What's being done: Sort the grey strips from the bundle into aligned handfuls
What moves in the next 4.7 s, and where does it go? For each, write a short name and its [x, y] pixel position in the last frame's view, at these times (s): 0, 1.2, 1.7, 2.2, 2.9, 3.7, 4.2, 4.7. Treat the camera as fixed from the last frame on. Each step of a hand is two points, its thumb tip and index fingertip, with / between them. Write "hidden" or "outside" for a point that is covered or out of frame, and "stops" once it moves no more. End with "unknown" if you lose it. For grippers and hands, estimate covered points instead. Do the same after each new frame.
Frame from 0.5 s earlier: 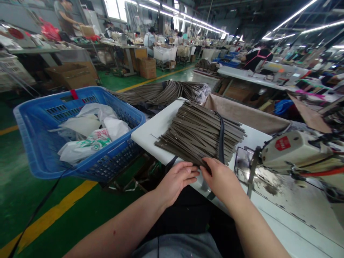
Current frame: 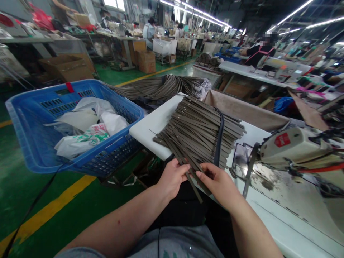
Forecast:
handful of grey strips: [185, 163] [187, 166] [185, 169] [183, 168] [177, 167] stops
left hand: [194, 164]/[191, 161] [195, 167]/[192, 165] [197, 164]/[192, 168] [191, 164]/[184, 169] [181, 163]/[182, 160] [196, 162]/[191, 163] [196, 165]/[190, 166] [191, 168]/[187, 166]
right hand: [196, 172]/[195, 171] [200, 173]/[198, 172] [196, 176]/[196, 172] [201, 168]/[200, 169] [205, 162]/[205, 160] [199, 168]/[201, 177] [201, 169]/[200, 175] [200, 173]/[199, 172]

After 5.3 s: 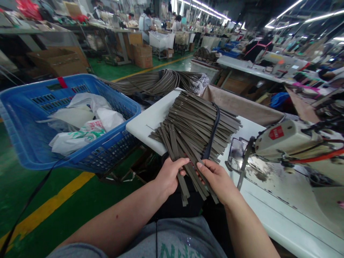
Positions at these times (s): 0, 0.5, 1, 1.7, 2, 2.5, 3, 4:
left hand: [191, 159]/[188, 159] [188, 155]/[185, 156] [181, 153]/[181, 158] [190, 156]/[185, 156] [189, 159]/[187, 155] [191, 156]/[189, 157] [190, 157]/[187, 156] [182, 155]/[181, 157]
right hand: [196, 163]/[197, 171] [197, 156]/[199, 150] [197, 155]/[197, 156] [194, 161]/[195, 167] [196, 161]/[198, 168] [193, 162]/[190, 168] [197, 157]/[193, 163] [195, 155]/[197, 152]

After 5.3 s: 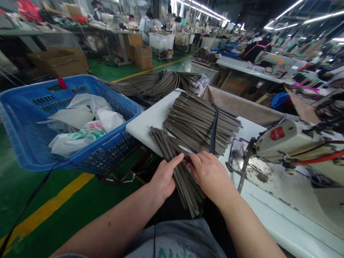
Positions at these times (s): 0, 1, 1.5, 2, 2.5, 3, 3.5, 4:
left hand: [185, 154]/[185, 154] [180, 156]/[179, 158] [187, 158]/[185, 158] [189, 159]/[184, 159] [187, 160]/[187, 159] [191, 160]/[186, 165] [189, 161]/[185, 164] [187, 158]/[182, 158]
right hand: [191, 164]/[189, 158] [198, 159]/[196, 158] [192, 160]/[193, 166] [191, 166]/[190, 169] [195, 164]/[194, 168] [192, 166]/[192, 166] [193, 166]/[190, 168] [190, 171]/[184, 171]

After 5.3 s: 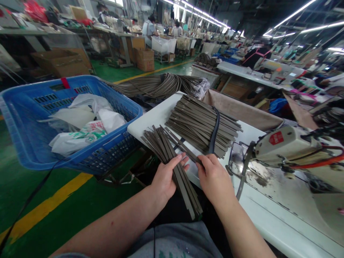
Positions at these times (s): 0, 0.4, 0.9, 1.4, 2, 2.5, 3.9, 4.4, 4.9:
left hand: [182, 155]/[180, 154] [184, 156]/[181, 158] [180, 157]/[177, 156] [182, 156]/[178, 156] [181, 157]/[176, 156] [185, 160]/[184, 158] [190, 158]/[187, 158] [188, 159]/[185, 159] [185, 159]/[181, 156]
right hand: [199, 163]/[195, 159] [195, 161]/[199, 152] [199, 162]/[197, 161] [191, 161]/[190, 160] [200, 155]/[197, 153] [190, 165]/[189, 165] [198, 165]/[199, 165] [196, 165]/[197, 173] [208, 155]/[206, 149]

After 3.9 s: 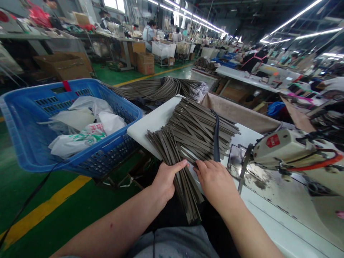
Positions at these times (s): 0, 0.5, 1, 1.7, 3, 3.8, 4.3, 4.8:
right hand: [196, 168]/[197, 167] [194, 168]/[195, 176] [206, 158]/[204, 152] [198, 164]/[194, 166] [207, 156]/[201, 152] [204, 157]/[202, 155] [207, 153]/[206, 150] [201, 161]/[200, 160]

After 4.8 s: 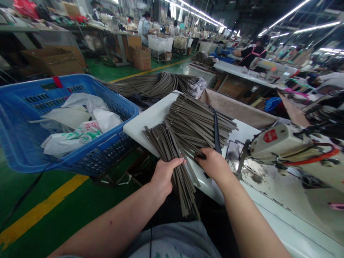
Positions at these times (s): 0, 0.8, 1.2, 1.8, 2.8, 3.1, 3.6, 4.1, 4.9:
right hand: [199, 157]/[198, 156] [196, 160]/[199, 157] [195, 161]/[197, 157] [198, 160]/[196, 160] [196, 162]/[196, 159] [198, 156]/[196, 155] [201, 147]/[199, 137] [203, 143]/[201, 143] [197, 144]/[198, 144]

